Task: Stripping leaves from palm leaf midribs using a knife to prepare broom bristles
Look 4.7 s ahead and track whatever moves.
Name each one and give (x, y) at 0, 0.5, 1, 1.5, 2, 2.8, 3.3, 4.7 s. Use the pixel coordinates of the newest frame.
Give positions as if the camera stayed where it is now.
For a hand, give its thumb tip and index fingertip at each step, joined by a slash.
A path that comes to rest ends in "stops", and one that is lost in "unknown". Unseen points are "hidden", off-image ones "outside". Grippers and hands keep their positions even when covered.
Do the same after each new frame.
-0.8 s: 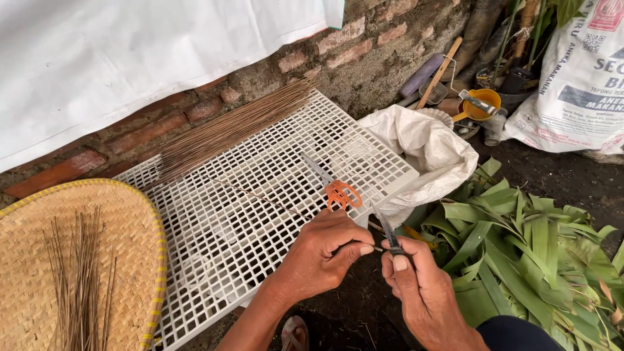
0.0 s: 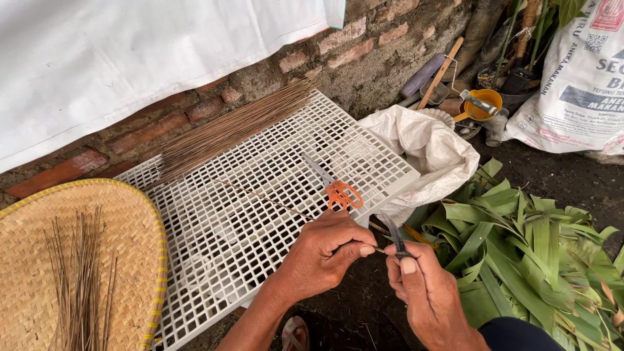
small dark-handled knife: (397, 239) (391, 246) (388, 248) (389, 250) (389, 249) (390, 251) (388, 255) (391, 263)
thin palm leaf midrib: (297, 213) (302, 212) (303, 211) (306, 211) stops
left hand: (374, 243)/(374, 248) (375, 246)/(377, 252) (377, 245)/(378, 253) (378, 245)/(378, 253) (378, 245)/(378, 253) (378, 244)/(380, 253) (379, 247)/(380, 257) (379, 251)/(378, 263)
right hand: (407, 264)/(388, 250) (400, 273)/(386, 252) (398, 275)/(395, 249) (400, 277)/(399, 253) (401, 277)/(398, 256) (401, 278)/(399, 255) (398, 276)/(394, 258) (394, 274)/(386, 281)

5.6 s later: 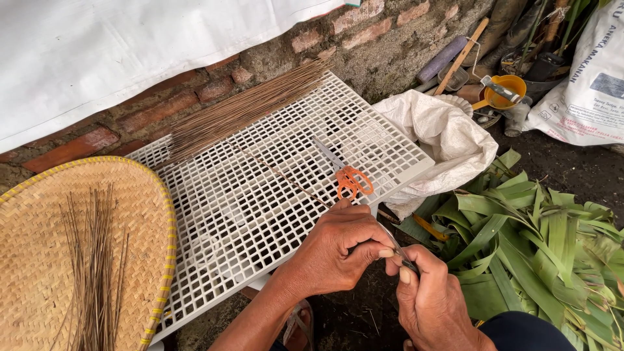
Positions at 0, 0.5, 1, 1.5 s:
small dark-handled knife: (401, 253) (400, 249) (407, 247) (411, 240)
left hand: (390, 241)/(387, 254) (389, 239)/(387, 253) (399, 240)/(396, 256) (402, 238)/(405, 242)
right hand: (403, 271)/(403, 259) (403, 272)/(412, 249) (409, 271)/(422, 250) (408, 265)/(420, 242)

